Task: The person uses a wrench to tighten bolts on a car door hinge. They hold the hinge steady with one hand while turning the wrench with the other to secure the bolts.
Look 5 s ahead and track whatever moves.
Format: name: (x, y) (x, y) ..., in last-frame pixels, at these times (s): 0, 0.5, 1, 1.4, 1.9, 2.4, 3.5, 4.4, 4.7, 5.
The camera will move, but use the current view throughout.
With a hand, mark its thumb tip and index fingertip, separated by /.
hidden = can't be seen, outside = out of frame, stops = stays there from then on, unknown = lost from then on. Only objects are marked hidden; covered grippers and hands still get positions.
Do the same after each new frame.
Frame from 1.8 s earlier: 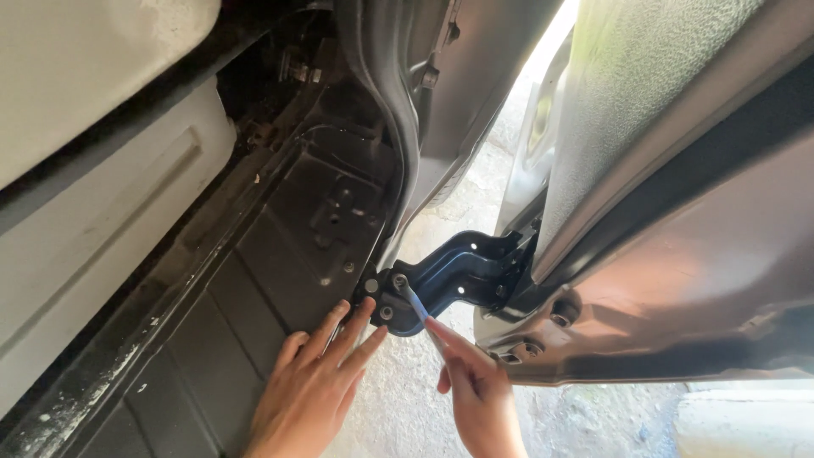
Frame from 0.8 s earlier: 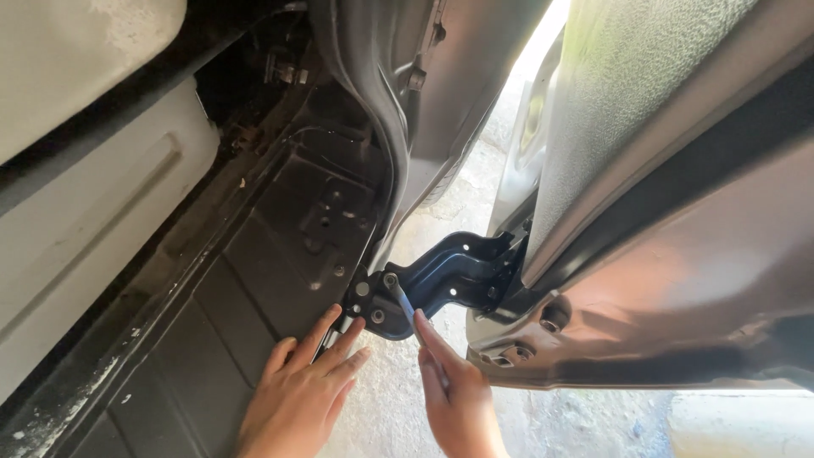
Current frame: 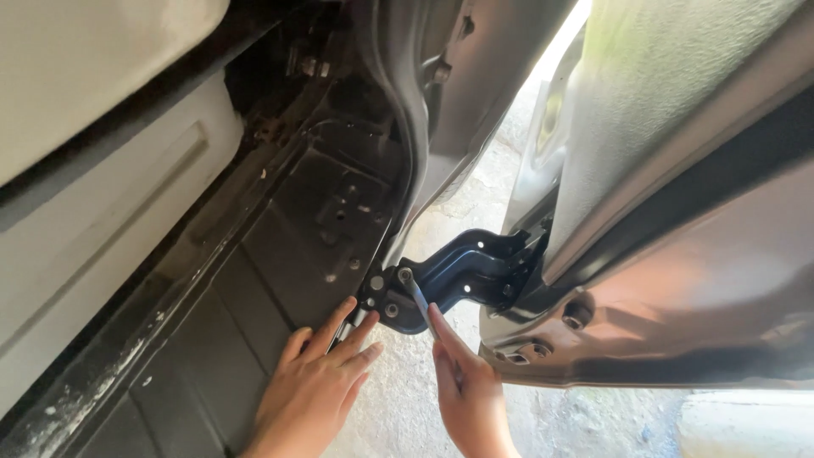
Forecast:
silver offset ring wrench: (432, 327) (419, 340) (400, 327) (395, 320) (379, 325) (412, 315) (432, 350) (422, 356) (417, 357) (428, 352)
left hand: (365, 373)/(378, 349) (361, 375)/(381, 350) (362, 373)/(380, 350) (364, 370)/(382, 346) (360, 372)/(373, 358) (369, 358)/(378, 345) stops
right hand: (440, 352)/(436, 308) (426, 359)/(419, 312) (408, 350)/(401, 306) (403, 339)/(394, 297) (383, 356)/(377, 297) (425, 349)/(419, 303) (449, 370)/(431, 339) (433, 376)/(418, 336) (427, 377)/(415, 335) (443, 371)/(424, 333)

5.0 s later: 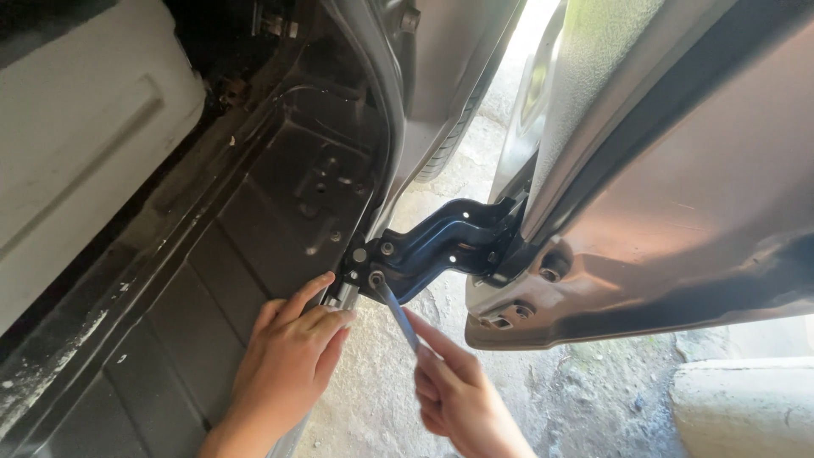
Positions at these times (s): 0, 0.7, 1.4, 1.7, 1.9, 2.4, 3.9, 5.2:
silver offset ring wrench: (407, 329) (406, 330) (397, 335) (394, 335) (393, 337) (447, 297) (381, 307) (396, 309)
left hand: (347, 332)/(357, 321) (345, 332)/(355, 320) (346, 333)/(356, 323) (348, 331)/(356, 321) (346, 333)/(355, 322) (346, 333)/(354, 322) (344, 333)/(353, 323) (349, 345)/(362, 301)
right hand: (422, 347)/(403, 310) (421, 350)/(405, 314) (406, 354)/(394, 316) (402, 355)/(391, 316) (401, 354)/(389, 319) (453, 330)/(445, 282) (379, 324)/(393, 278) (400, 326)/(400, 282)

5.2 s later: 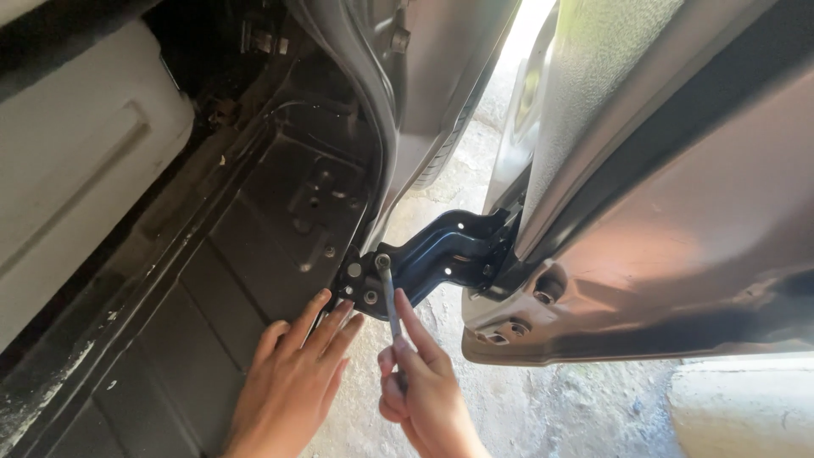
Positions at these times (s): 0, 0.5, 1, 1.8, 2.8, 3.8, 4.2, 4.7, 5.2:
silver offset ring wrench: (394, 323) (375, 323) (423, 311) (418, 323) (402, 433) (408, 398) (411, 370) (370, 311) (364, 309)
left hand: (347, 360)/(359, 315) (328, 373)/(367, 322) (338, 374)/(362, 330) (341, 372)/(357, 336) (308, 349)/(320, 325) (434, 439)/(448, 430) (390, 402)/(397, 387) (380, 396)/(379, 382) (377, 385)/(378, 375)
right hand: (398, 340)/(398, 295) (374, 340)/(387, 299) (427, 324)/(416, 309) (430, 334)/(411, 316) (404, 437)/(391, 426) (401, 350)/(383, 370) (387, 337)/(379, 358) (353, 288)/(340, 268) (347, 284)/(336, 262)

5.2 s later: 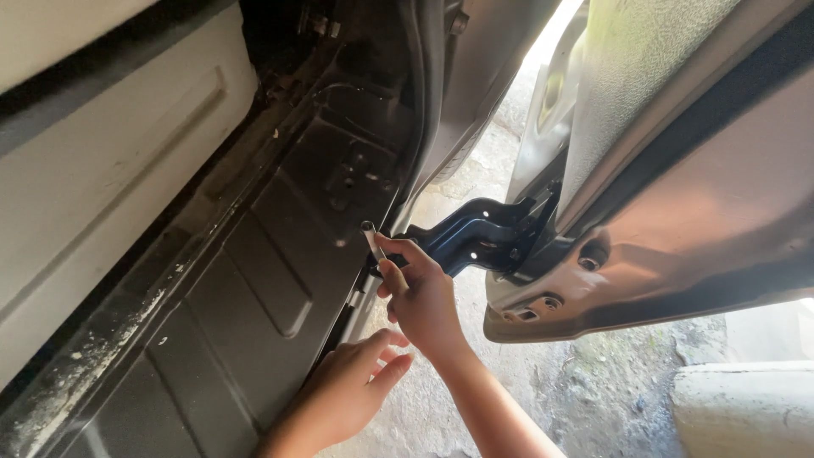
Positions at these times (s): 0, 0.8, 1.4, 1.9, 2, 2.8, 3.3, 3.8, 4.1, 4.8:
silver offset ring wrench: (398, 288) (378, 294) (393, 287) (399, 296) (399, 295) (396, 289) (393, 292) (392, 290) (394, 292) (423, 263)
left hand: (408, 361)/(407, 353) (396, 371)/(403, 391) (405, 367)/(411, 368) (406, 367)/(410, 362) (407, 366)/(408, 362) (410, 368)/(413, 362) (405, 349)/(410, 364) (404, 348)/(410, 358) (396, 340)/(416, 345) (361, 231)/(368, 225)
right hand: (384, 263)/(373, 242) (370, 282)/(364, 248) (388, 273)/(377, 243) (392, 273)/(374, 260) (391, 269)/(372, 261) (380, 256)/(360, 264) (379, 257)/(357, 266) (379, 256)/(357, 266) (382, 261)/(361, 270) (413, 232)/(394, 248)

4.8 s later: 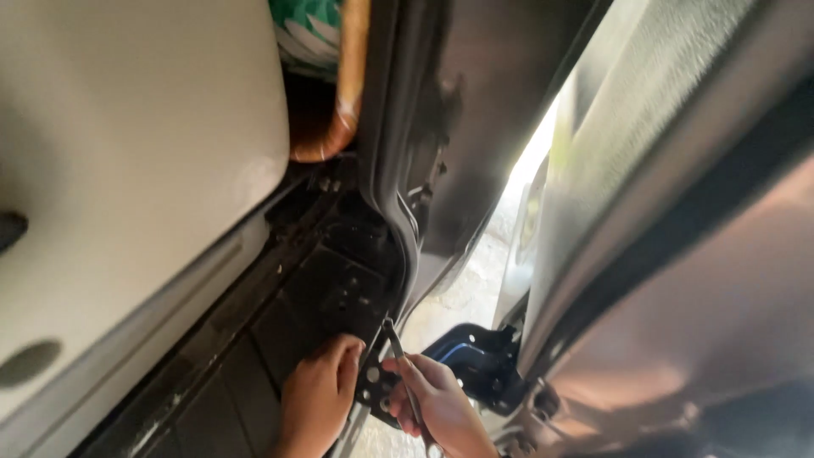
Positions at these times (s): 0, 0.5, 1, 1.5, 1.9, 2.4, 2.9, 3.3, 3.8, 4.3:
silver offset ring wrench: (410, 388) (397, 363) (397, 370) (394, 372) (391, 370) (390, 369) (390, 375) (403, 372) (409, 356) (416, 443)
left hand: (355, 354)/(362, 348) (365, 363)/(363, 349) (364, 361)/(362, 350) (365, 362)/(363, 348) (363, 362)/(363, 344) (360, 360)/(362, 357) (356, 362)/(363, 353) (356, 361)/(362, 352) (354, 359)/(361, 347) (344, 350)/(350, 333)
right hand: (402, 358)/(384, 372) (388, 335)/(374, 347) (389, 340)/(374, 353) (389, 343)/(373, 352) (385, 342)/(367, 341) (385, 342)/(365, 348) (387, 375)/(370, 364) (398, 356)/(378, 359) (414, 355)/(391, 381) (416, 454)/(411, 424)

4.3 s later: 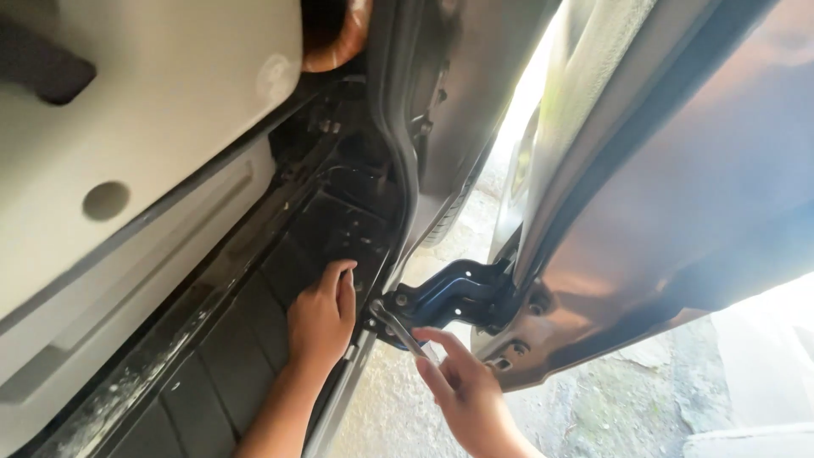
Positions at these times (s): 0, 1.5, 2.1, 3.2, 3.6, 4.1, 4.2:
silver offset ring wrench: (420, 354) (423, 352) (435, 359) outside (407, 416) (417, 389) (415, 392)
left hand: (348, 279)/(353, 264) outside outside outside/(324, 442) (421, 429)/(440, 451) (428, 439)/(430, 412) (428, 433)/(429, 416)
right hand: (421, 361)/(414, 338) (429, 368)/(420, 334) (440, 375)/(429, 341) (405, 457)/(407, 450) (407, 384)/(394, 406) (404, 352)/(404, 386) (402, 355)/(402, 387)

